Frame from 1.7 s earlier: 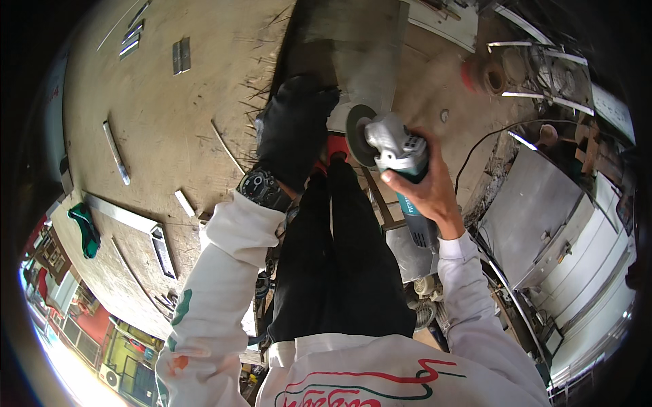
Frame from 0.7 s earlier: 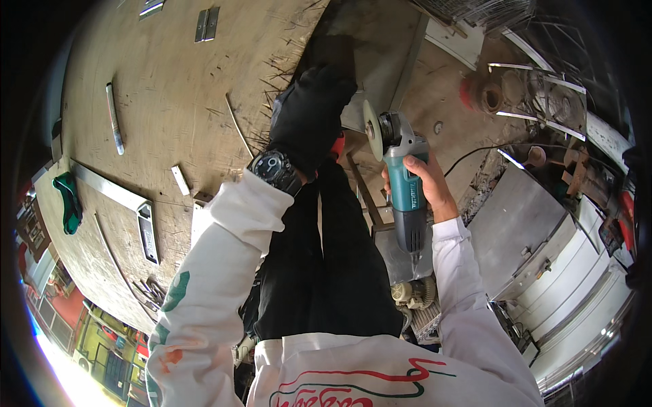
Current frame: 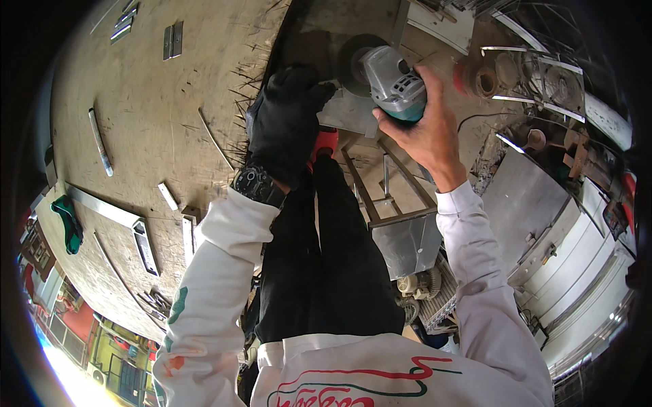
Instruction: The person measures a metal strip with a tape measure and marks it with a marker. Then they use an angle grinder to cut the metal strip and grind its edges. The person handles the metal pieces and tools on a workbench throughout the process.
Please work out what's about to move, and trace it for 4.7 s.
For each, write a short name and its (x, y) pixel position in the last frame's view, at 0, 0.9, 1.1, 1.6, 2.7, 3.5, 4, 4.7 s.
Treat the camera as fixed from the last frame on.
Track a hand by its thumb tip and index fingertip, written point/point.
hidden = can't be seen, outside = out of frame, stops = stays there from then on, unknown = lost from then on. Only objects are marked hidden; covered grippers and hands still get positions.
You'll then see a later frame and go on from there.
teal angle grinder: (397, 95) (400, 87) (411, 101) (414, 135) (384, 145) (402, 128) (402, 139) (398, 140)
left hand: (308, 104)/(331, 89) (315, 104)/(329, 88) (317, 103)/(330, 83) (313, 82)/(324, 69) (307, 91)/(323, 79) (310, 95)/(327, 82) (311, 94)/(327, 78) (329, 91)/(333, 67)
right hand: (378, 114)/(416, 67) (378, 104)/(420, 62) (386, 115)/(431, 80) (390, 146)/(433, 116) (360, 160)/(403, 118) (380, 144)/(410, 97) (385, 154)/(408, 107) (396, 123)/(382, 115)

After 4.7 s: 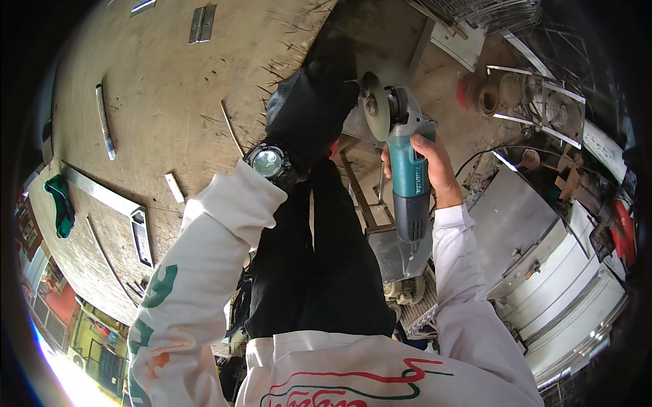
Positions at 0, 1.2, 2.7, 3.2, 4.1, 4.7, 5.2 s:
teal angle grinder: (409, 155) (416, 201) (404, 163) (400, 161) (402, 144) (404, 156) (415, 153)
steel hinge with holes: (352, 82) hidden (352, 88) (352, 89) (351, 91) stops
left hand: (351, 99)/(358, 76) (345, 90)/(372, 89) (340, 115)/(358, 94) (343, 112)/(356, 95) (331, 107)/(345, 96) stops
right hand: (411, 139)/(395, 128) (417, 199)/(419, 163) (408, 149)/(396, 130) (404, 151)/(387, 141) (379, 155)/(417, 120) (380, 167)/(418, 129) (393, 163)/(421, 121)

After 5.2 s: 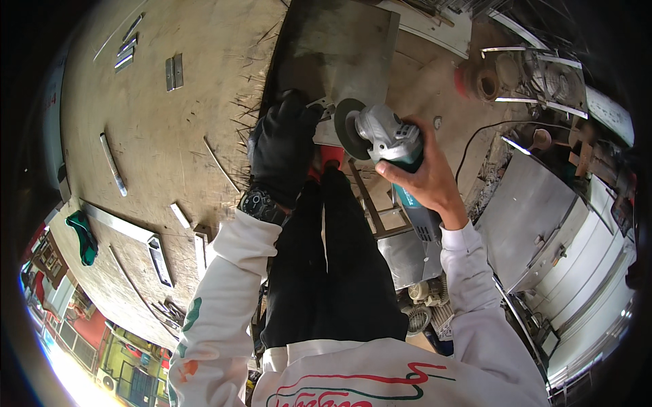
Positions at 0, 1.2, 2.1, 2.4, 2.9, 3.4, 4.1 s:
teal angle grinder: (399, 153) (430, 186) (413, 183) (414, 184) (416, 184) (407, 185) (408, 190)
steel hinge with holes: (322, 109) hidden (187, 105) stops
left hand: (306, 127)/(319, 110) (321, 137)/(326, 106) (164, 156)/(165, 147) (185, 190)/(189, 195) (188, 239)/(178, 235) (196, 213)/(188, 211) (190, 215)/(183, 211)
right hand: (376, 167)/(402, 119) (418, 202)/(436, 146) (398, 192)/(416, 137) (402, 193)/(420, 141) (401, 184)/(420, 135) (391, 185)/(413, 138) (394, 190)/(417, 143)

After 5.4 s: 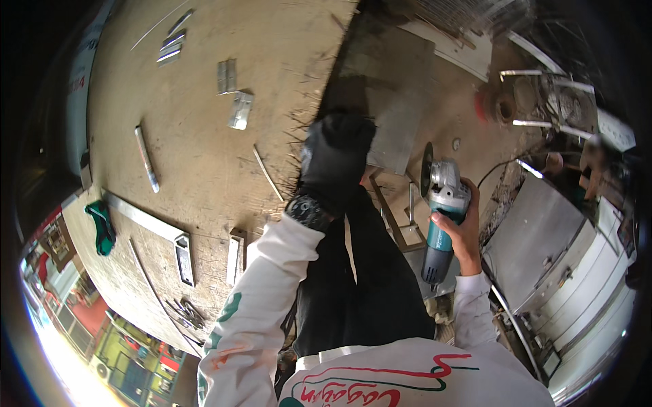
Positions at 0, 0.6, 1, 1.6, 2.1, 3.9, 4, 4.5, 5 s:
teal angle grinder: (444, 215) (452, 183) (440, 189) (416, 183) (439, 177) (413, 172) (413, 173) (413, 179) (418, 168)
small steel hinge piece: hidden (375, 118) (375, 118) hidden hidden (361, 112) (361, 113) (360, 111) (367, 112)
left hand: (366, 137)/(370, 130) (452, 247)/(439, 220) (378, 165)/(377, 140) (345, 114)/(336, 92) (352, 98)/(336, 80) (348, 120)/(359, 93) (348, 120)/(359, 93) (346, 116)/(354, 88) (342, 117)/(349, 106)
right hand: (432, 215)/(457, 177) (463, 177)/(457, 161) (451, 165)/(441, 150) (428, 154)/(407, 158) (454, 154)/(423, 160) (420, 156)/(402, 145) (420, 156)/(402, 145) (418, 165)/(404, 144) (401, 176)/(429, 143)

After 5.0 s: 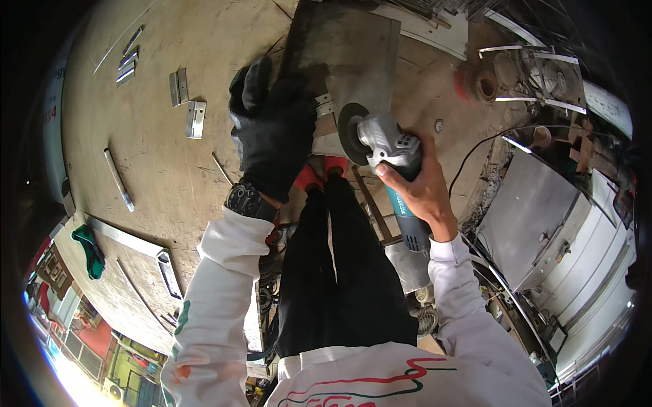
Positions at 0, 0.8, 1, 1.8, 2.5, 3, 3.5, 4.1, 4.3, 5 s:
teal angle grinder: (395, 158) (404, 161) (394, 161) (390, 114) (391, 100) (425, 149) (429, 167) (419, 164) (412, 162) (403, 165)
small steel hinge piece: (325, 105) (331, 109) (332, 109) (332, 109) (331, 109) (326, 112) (321, 115) (331, 112) (334, 111) (337, 117)
left hand: (306, 113)/(311, 100) (312, 110)/(319, 95) (316, 110)/(317, 97) (315, 110)/(319, 97) (311, 109)/(318, 96) (335, 110)/(365, 102) (315, 116)/(302, 95) (330, 123)/(329, 113) (322, 130)/(326, 121) (317, 136)/(326, 125)
right hand: (377, 168)/(405, 129) (382, 173)/(413, 135) (371, 177)/(404, 136) (367, 135)/(412, 94) (369, 122)/(411, 83) (400, 159)/(444, 132) (403, 174)/(447, 150) (396, 176)/(435, 143) (389, 179)/(427, 138) (386, 179)/(409, 134)

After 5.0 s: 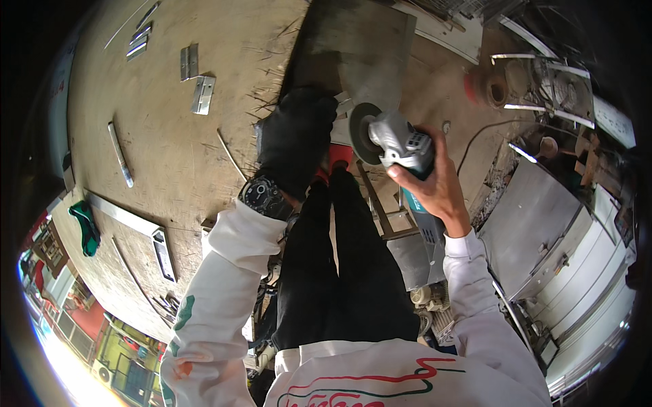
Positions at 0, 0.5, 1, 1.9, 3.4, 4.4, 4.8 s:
teal angle grinder: (407, 158) (410, 158) (410, 166) (404, 116) (424, 149) (405, 145) (394, 160)
left hand: (322, 120)/(332, 110) (330, 118)/(339, 112) (328, 119)/(337, 114) (321, 120)/(338, 106) (332, 96)/(343, 82) (322, 130)/(335, 109) (321, 129)/(336, 108)
right hand: (389, 170)/(416, 127) (419, 131)/(396, 148) (416, 146)/(398, 153) (384, 139)/(425, 96) (399, 162)/(442, 130) (382, 160)/(416, 121) (373, 180)/(416, 140)

